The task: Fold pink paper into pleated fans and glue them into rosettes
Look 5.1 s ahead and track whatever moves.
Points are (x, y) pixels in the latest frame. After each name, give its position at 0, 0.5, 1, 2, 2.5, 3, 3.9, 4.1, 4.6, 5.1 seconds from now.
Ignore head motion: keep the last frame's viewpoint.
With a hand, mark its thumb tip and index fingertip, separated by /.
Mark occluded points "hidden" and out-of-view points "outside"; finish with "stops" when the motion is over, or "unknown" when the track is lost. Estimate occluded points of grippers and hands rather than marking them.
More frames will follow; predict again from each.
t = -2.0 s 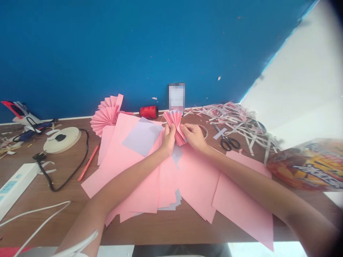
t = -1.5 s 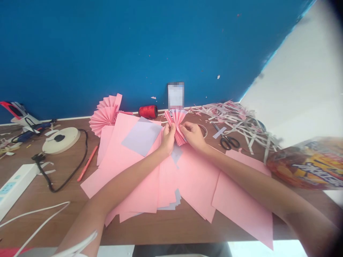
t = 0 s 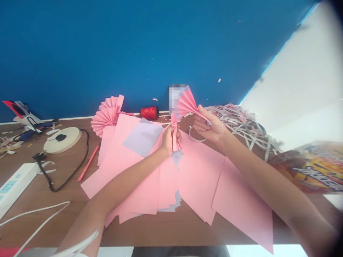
plain pink pleated paper: (174, 131) (183, 132) (185, 131) (173, 129) (174, 129) (176, 134) (187, 128) (187, 127) (185, 127) (184, 123)
pink and lavender pleated paper fan: (189, 105) (197, 100) (224, 74) (191, 105) (194, 110) (184, 119) (205, 106) (205, 105) stops
left hand: (175, 126)/(179, 129) (184, 128)/(189, 132) (188, 129)/(191, 135) (175, 122)/(176, 127) (172, 120)/(178, 126) (179, 124)/(182, 126) (188, 131)/(190, 131) (187, 130)/(189, 133) (190, 136)/(189, 127) (184, 129)/(182, 133)
right hand: (199, 103)/(204, 117) (207, 97)/(206, 106) (223, 86)/(224, 91) (193, 109)/(192, 113) (187, 120)/(187, 117) (182, 126)/(178, 121) (197, 110)/(200, 110) (197, 109)/(201, 110) (195, 112)/(198, 108) (193, 116)/(191, 117)

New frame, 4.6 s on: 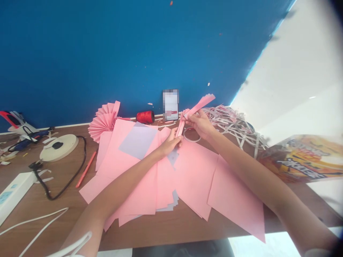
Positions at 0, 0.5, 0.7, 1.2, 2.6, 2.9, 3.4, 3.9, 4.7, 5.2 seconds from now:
plain pink pleated paper: (180, 128) (178, 125) (177, 123) (177, 118) (174, 117) (175, 117) (175, 115) (177, 115) (169, 115) (171, 115)
pink and lavender pleated paper fan: (199, 106) (196, 106) (192, 109) (187, 110) (188, 112) (190, 112) (190, 111) (190, 112) (184, 115) (189, 111)
left hand: (184, 137)/(183, 128) (178, 131)/(177, 135) (177, 130)/(176, 135) (176, 130)/(175, 135) (176, 135)/(176, 139) (176, 135)/(177, 139) (176, 133)/(176, 138) (177, 134)/(178, 138) (177, 134)/(174, 141) (174, 128)/(175, 135)
right hand: (187, 114)/(190, 110) (185, 118)/(183, 119) (182, 124)/(180, 125) (180, 126)/(180, 129) (181, 130)/(180, 132) (181, 131)/(180, 133) (182, 129)/(179, 131) (180, 130)/(180, 131) (176, 131)/(177, 130) (177, 124)/(181, 130)

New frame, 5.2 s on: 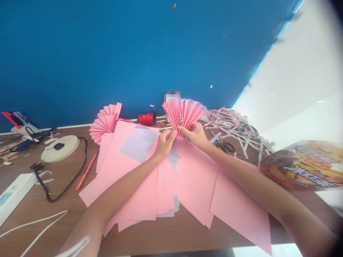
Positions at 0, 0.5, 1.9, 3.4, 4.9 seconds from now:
plain pink pleated paper: (173, 117) (164, 121) (164, 123) (167, 123) (167, 125)
pink and lavender pleated paper fan: (191, 114) (183, 121) (183, 121) (181, 123) (180, 125)
left hand: (176, 131)/(177, 137) (173, 130)/(173, 128) (173, 129)/(174, 128) (175, 130)/(177, 131) (177, 133)/(174, 129)
right hand: (179, 127)/(183, 132) (176, 133)/(178, 136) (177, 131)/(180, 133) (177, 132)/(176, 134) (180, 136)/(175, 128)

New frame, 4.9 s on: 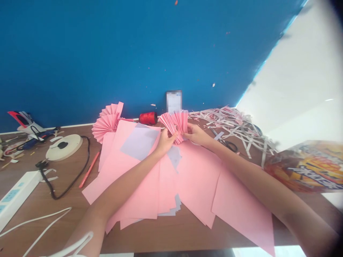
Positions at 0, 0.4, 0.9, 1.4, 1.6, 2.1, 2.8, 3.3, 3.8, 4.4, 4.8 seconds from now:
left hand: (178, 132)/(176, 128) (180, 134)/(175, 127) (180, 134)/(176, 130) (179, 134)/(177, 130) (180, 134)/(177, 130) (178, 134)/(174, 130) (176, 130)/(173, 124) (171, 126)/(168, 118) (178, 129)/(176, 124) (179, 130)/(182, 128) (178, 132)/(178, 128)
right hand: (181, 135)/(176, 128) (182, 135)/(177, 128) (183, 135)/(179, 131) (183, 134)/(180, 128) (183, 132)/(181, 124) (183, 134)/(180, 133) (183, 131)/(179, 127) (183, 127)/(177, 118) (183, 125)/(181, 124) (179, 131)/(177, 131) (179, 131)/(180, 132)

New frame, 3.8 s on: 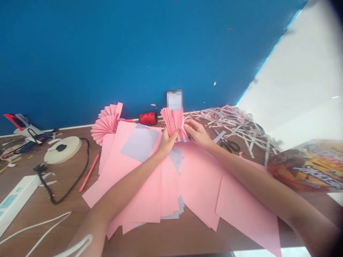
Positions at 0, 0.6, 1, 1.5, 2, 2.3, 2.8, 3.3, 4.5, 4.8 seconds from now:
plain pink pleated paper: (169, 122) (174, 124) (174, 124) (175, 125) (175, 124) (172, 122) (170, 120) stops
pink and lavender pleated paper fan: (180, 125) (183, 129) (183, 126) (183, 132) (180, 132) (176, 132) (176, 131) (181, 133) (176, 128) (187, 126)
left hand: (179, 129)/(177, 124) (180, 131)/(184, 128) (180, 132)/(179, 128) (179, 133)/(182, 129) (177, 130)/(183, 127) (173, 127)/(179, 125) (171, 125)/(177, 124) (172, 126)/(175, 132) (171, 127)/(173, 130) (168, 125)/(174, 132)
right hand: (184, 125)/(182, 124) (181, 131)/(178, 132) (181, 132)/(182, 133) (185, 122)/(186, 122) (186, 116)/(187, 122) (180, 114)/(182, 118) (180, 113)/(183, 119) (181, 112)/(186, 120) (181, 109)/(181, 109) (182, 108)/(183, 112)

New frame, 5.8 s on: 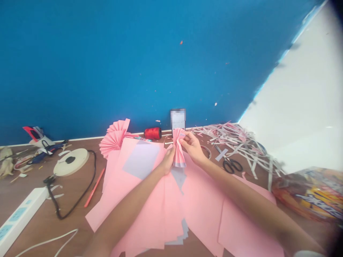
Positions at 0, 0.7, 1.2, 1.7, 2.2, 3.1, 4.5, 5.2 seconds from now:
pink and lavender pleated paper fan: (180, 152) (181, 150) (181, 151) (181, 150) (181, 150) (184, 150) (186, 149) (183, 141)
left hand: (175, 144)/(183, 146) (177, 145)/(183, 146) (175, 145)/(182, 144) (176, 144)/(182, 144) (177, 144)/(183, 146) (180, 147)/(184, 154) (184, 150)/(186, 150) (180, 147)/(181, 147)
right hand: (181, 140)/(182, 136) (182, 138)/(183, 136) (182, 139)/(184, 136) (182, 139)/(184, 136) (183, 138)/(185, 138) (182, 138)/(184, 137) (182, 146)/(180, 135) (179, 147)/(177, 136)

